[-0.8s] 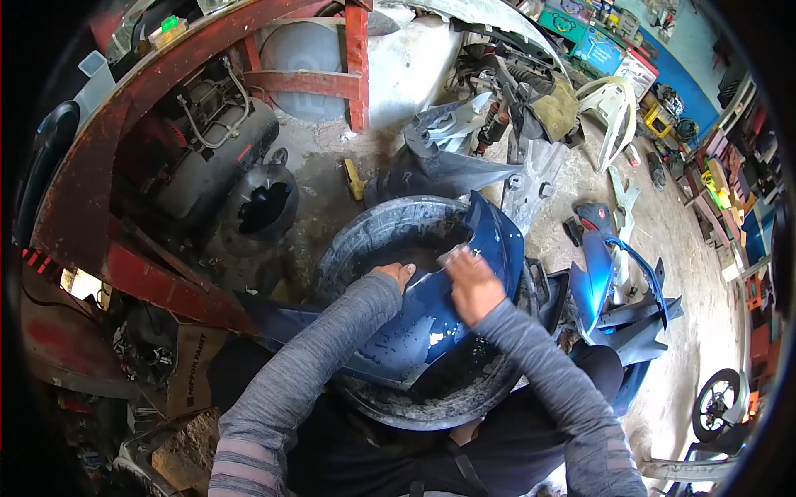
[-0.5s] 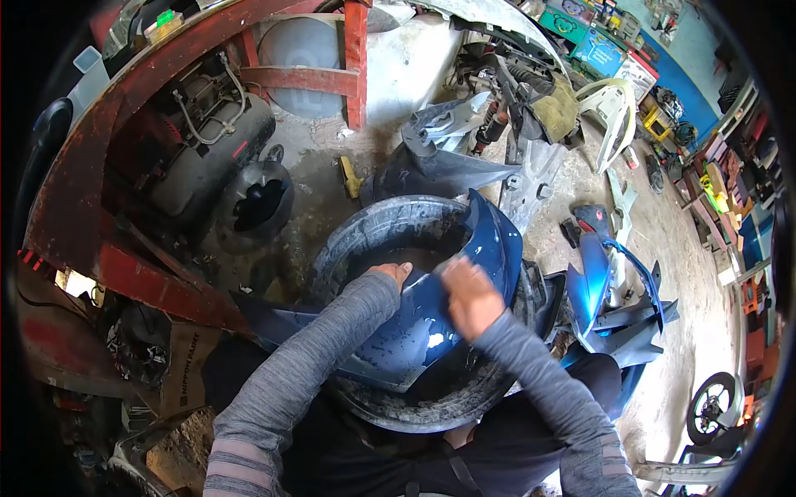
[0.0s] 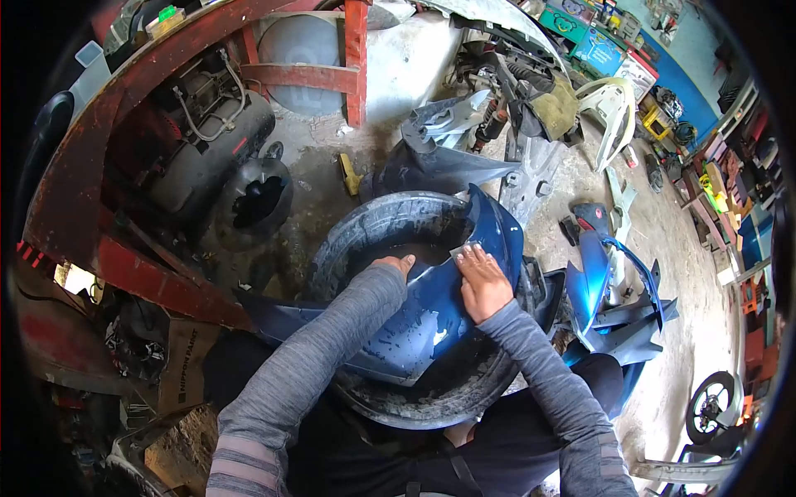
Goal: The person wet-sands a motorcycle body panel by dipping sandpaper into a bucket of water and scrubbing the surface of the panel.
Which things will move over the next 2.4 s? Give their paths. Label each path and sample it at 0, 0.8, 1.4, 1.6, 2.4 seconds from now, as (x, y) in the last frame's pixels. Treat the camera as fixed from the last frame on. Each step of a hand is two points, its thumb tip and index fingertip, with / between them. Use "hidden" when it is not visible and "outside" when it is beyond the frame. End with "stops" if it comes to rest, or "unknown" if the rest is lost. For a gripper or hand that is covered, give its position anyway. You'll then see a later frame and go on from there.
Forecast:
small piece of sandpaper: (463, 253) (449, 253) (445, 261) (418, 291) (407, 296)
left hand: (407, 252)/(391, 272) (414, 253)/(400, 267) (397, 285)/(386, 287) (396, 287)/(390, 288) (399, 277)/(393, 281)
right hand: (461, 292)/(452, 265) (452, 290)/(442, 263) (453, 292)/(442, 265) (433, 316)/(421, 290) (430, 313)/(415, 287)

